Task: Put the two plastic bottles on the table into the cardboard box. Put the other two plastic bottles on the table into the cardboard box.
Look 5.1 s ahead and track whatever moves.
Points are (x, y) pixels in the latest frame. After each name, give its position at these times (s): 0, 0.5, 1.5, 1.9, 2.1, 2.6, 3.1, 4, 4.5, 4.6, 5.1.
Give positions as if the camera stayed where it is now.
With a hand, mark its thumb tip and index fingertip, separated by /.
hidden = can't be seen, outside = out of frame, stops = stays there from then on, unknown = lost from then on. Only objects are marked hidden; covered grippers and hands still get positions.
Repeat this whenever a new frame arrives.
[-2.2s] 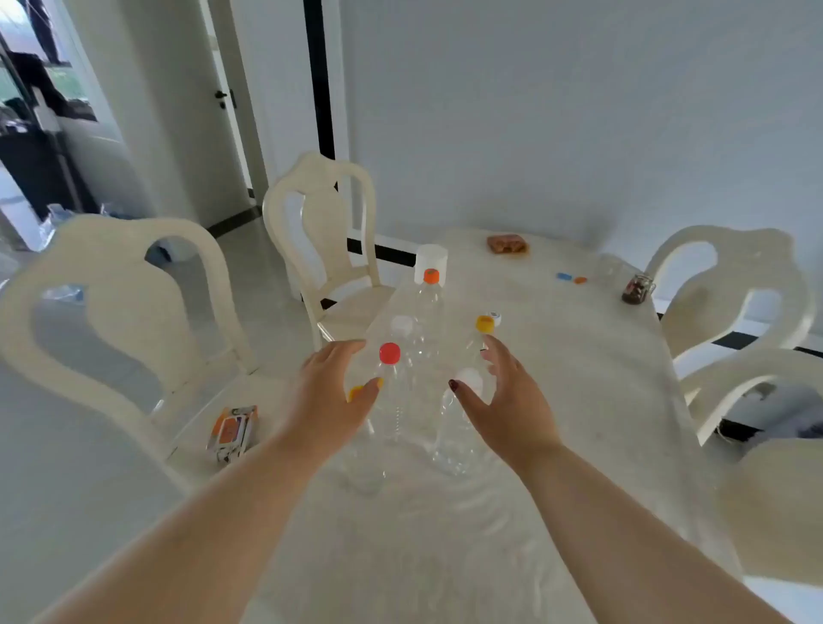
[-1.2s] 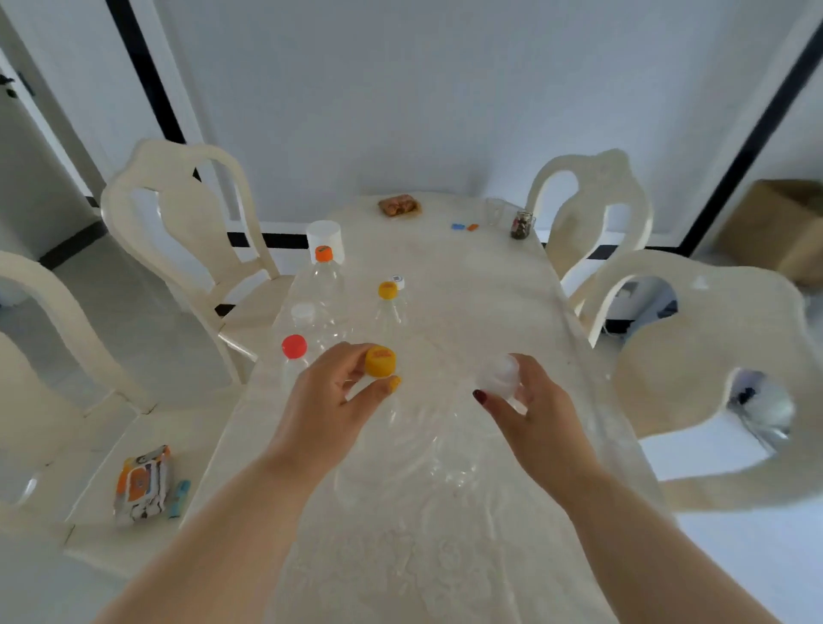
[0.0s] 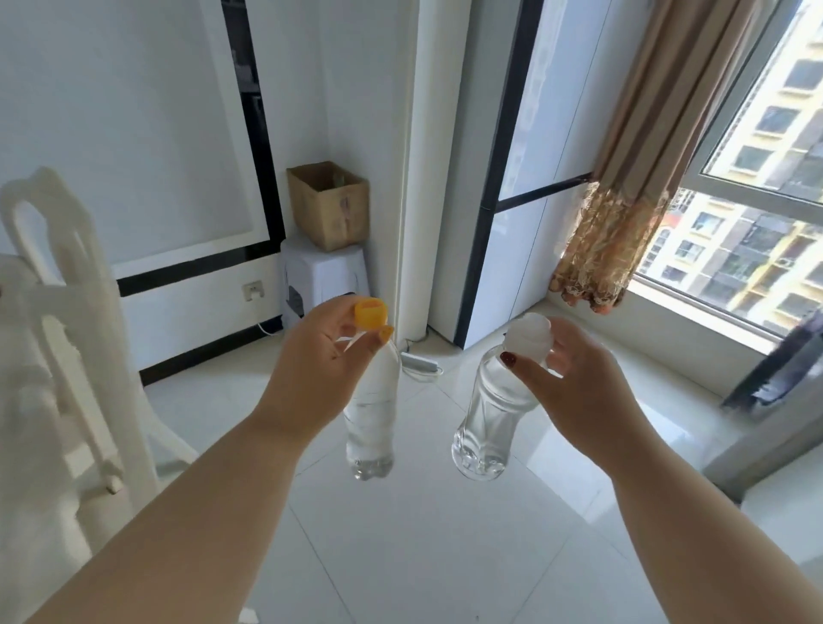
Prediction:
clear bottle with yellow cap: (370, 396) (369, 205) (321, 117) (313, 154) (308, 166) (306, 174) (306, 175) (327, 135) (346, 98) hidden hidden
clear contoured bottle with translucent white cap: (498, 401) (432, 215) (340, 128) (329, 168) (326, 178) (325, 183) (324, 186) (321, 101) hidden hidden hidden
left hand: (389, 325)/(388, 310) (378, 175)/(377, 168) (325, 105)/(324, 99) (316, 156)/(315, 147) (311, 167)/(308, 163) (304, 176)/(302, 173) (304, 177)/(300, 170) (284, 117)/(272, 94) (301, 137)/(277, 116) (303, 152)/(279, 126) (403, 251)/(365, 231)
right hand: (502, 358)/(515, 332) (433, 184)/(438, 174) (335, 114)/(339, 110) (326, 161)/(326, 156) (324, 171)/(324, 169) (325, 177)/(324, 176) (323, 178)/(323, 173) (306, 116)/(301, 96) (307, 130)/(294, 109) (307, 136)/(288, 115) (333, 252)/(301, 215)

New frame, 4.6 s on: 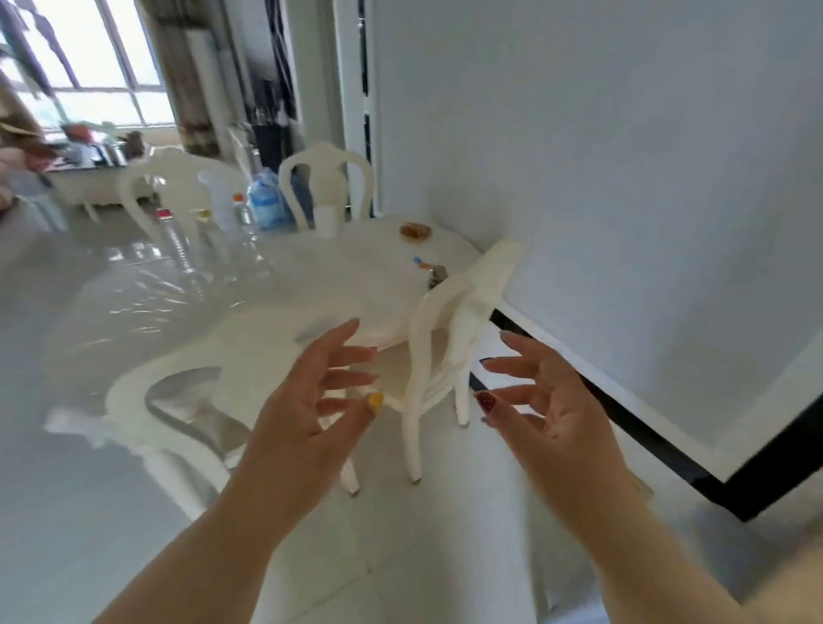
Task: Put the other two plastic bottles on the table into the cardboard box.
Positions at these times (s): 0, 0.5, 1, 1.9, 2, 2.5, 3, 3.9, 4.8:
clear ribbed bottle with red cap: (175, 241) (175, 241) (175, 241) (175, 241) (175, 241) (175, 241) (175, 241) (156, 235) outside
clear curvy bottle with yellow cap: (213, 239) (213, 239) (213, 239) (213, 239) (213, 239) (213, 239) (213, 239) (167, 237) outside
left hand: (380, 399)/(366, 328) outside outside outside outside (59, 183)/(66, 164) (150, 214)/(168, 207) (141, 211)/(152, 212) outside
right hand: (483, 399)/(501, 339) outside outside outside outside (86, 197)/(95, 183) (182, 212)/(202, 210) (155, 207)/(155, 207) outside

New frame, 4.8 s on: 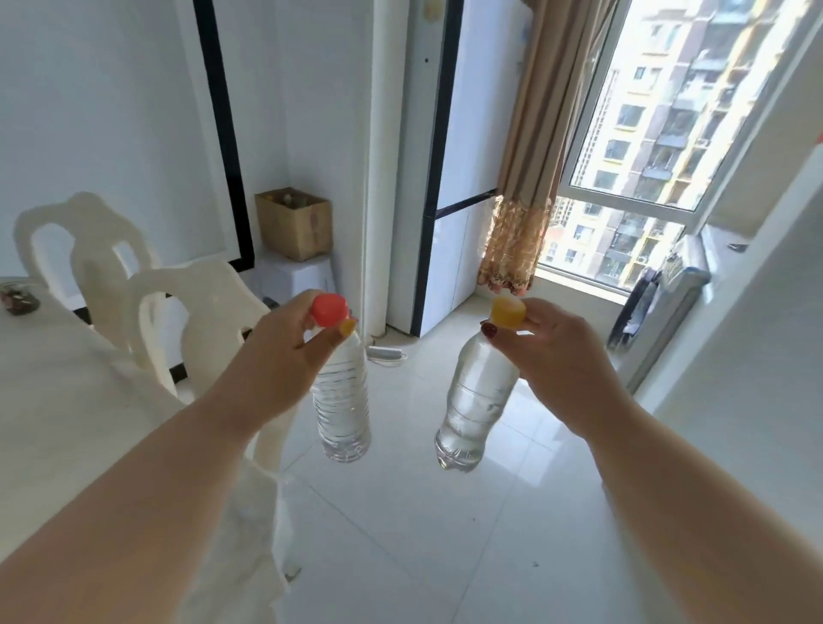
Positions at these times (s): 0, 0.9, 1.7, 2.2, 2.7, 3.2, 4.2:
clear ribbed bottle with red cap: (338, 383) (402, 220) (324, 171) (292, 167) (288, 204) (288, 222) (286, 227)
clear curvy bottle with yellow cap: (478, 389) (445, 217) (360, 165) (314, 167) (302, 203) (303, 219) (303, 221)
left hand: (352, 320)/(351, 317) (421, 173)/(415, 180) (323, 140)/(319, 143) (294, 141)/(290, 142) (292, 185)/(285, 182) (289, 204)/(287, 202) (287, 208)/(283, 204)
right hand: (484, 323)/(490, 311) (447, 175)/(449, 171) (364, 137)/(364, 139) (314, 146)/(314, 146) (298, 189)/(298, 187) (300, 203)/(300, 203) (300, 206)/(296, 201)

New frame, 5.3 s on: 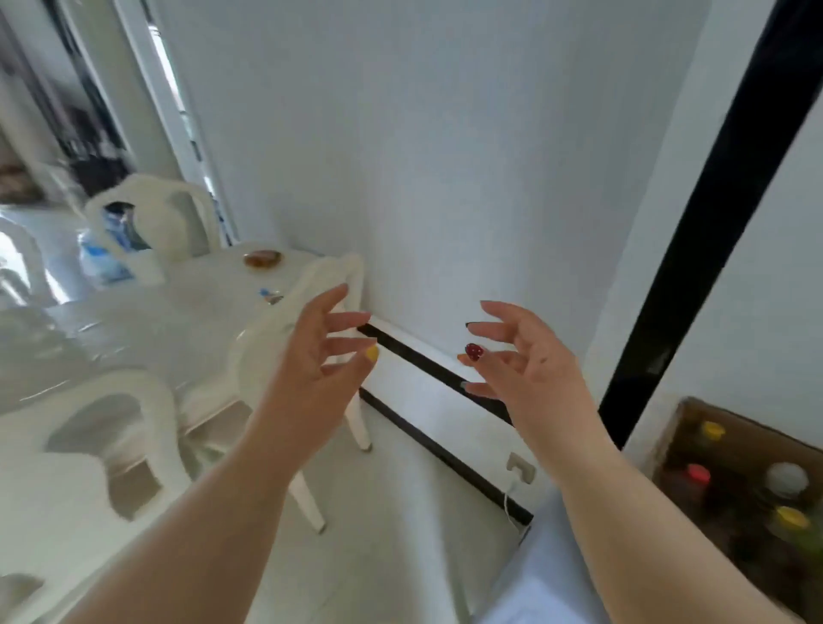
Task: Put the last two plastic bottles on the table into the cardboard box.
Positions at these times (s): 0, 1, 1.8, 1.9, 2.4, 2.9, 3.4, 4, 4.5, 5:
clear bottle with blue-printed white cap: hidden (17, 328) (17, 328) (17, 328) (17, 328) (17, 328) (17, 328) outside outside outside

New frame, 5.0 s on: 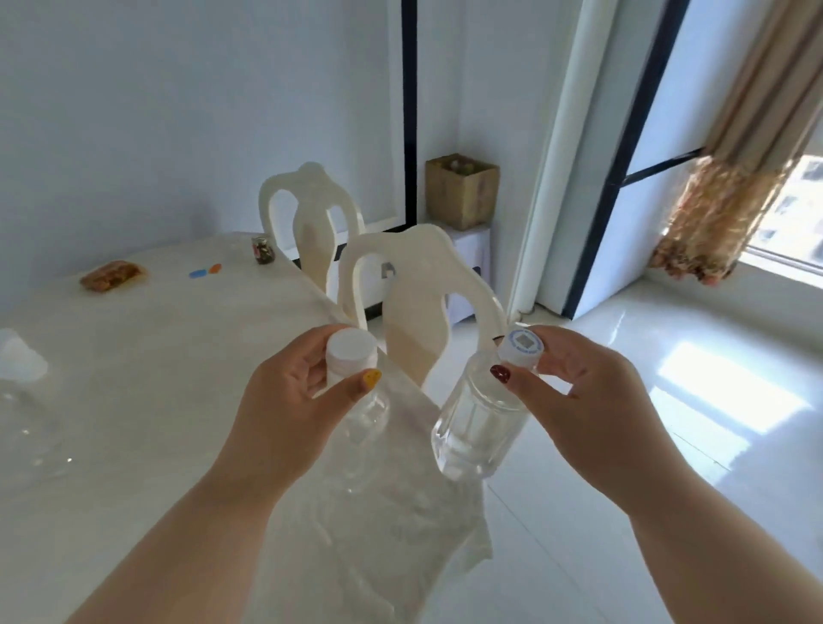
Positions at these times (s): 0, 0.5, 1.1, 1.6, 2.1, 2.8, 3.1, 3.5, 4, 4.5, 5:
clear bottle with wide white cap: (355, 414) (804, 390) (758, 208) (701, 150) (594, 126) (492, 110) (474, 132) (469, 164) (468, 169) (467, 174) (466, 179)
clear bottle with blue-printed white cap: (484, 412) outside outside (743, 146) (615, 123) (509, 110) (487, 135) (482, 164) (479, 183) (480, 183) (484, 175)
left hand: (374, 371)/(364, 336) outside/(813, 317) (786, 181)/(767, 175) (712, 132)/(698, 129) (598, 115)/(587, 111) (492, 104)/(486, 98) (475, 128)/(467, 122) (473, 166)/(468, 158) (464, 182)/(463, 181) (462, 184)/(462, 183) (460, 159)/(451, 153)
right hand: (499, 371)/(497, 346) outside outside (752, 123)/(746, 121) (614, 110)/(610, 106) (506, 105)/(507, 104) (485, 134)/(484, 132) (481, 162)/(481, 164) (482, 181)/(480, 184) (484, 181)/(482, 184) (473, 160)/(469, 158)

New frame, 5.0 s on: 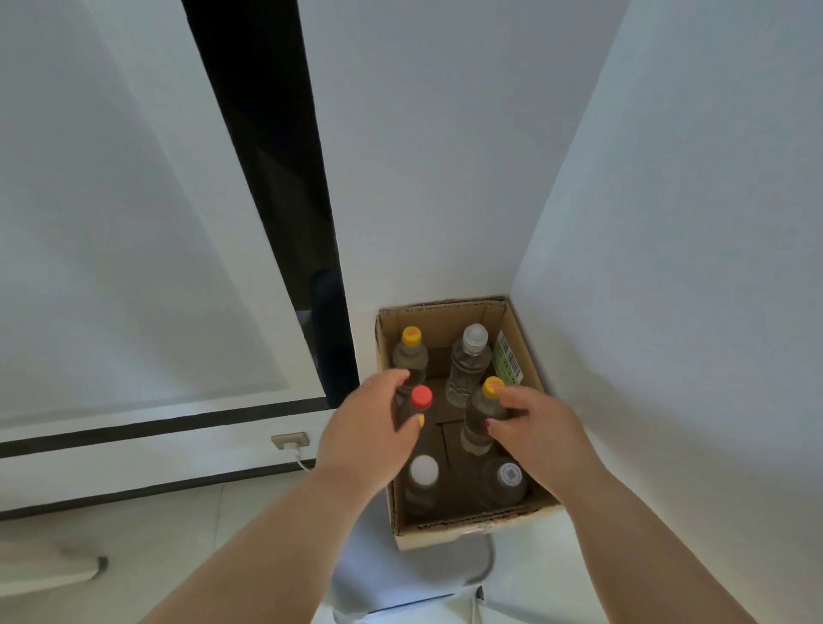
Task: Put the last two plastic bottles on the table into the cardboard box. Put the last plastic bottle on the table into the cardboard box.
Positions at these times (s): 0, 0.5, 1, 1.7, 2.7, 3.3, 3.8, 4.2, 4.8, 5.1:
left hand: (426, 414)/(413, 368) (300, 297)/(237, 120) unknown
right hand: (486, 421)/(487, 391) (453, 313)/(562, 59) unknown

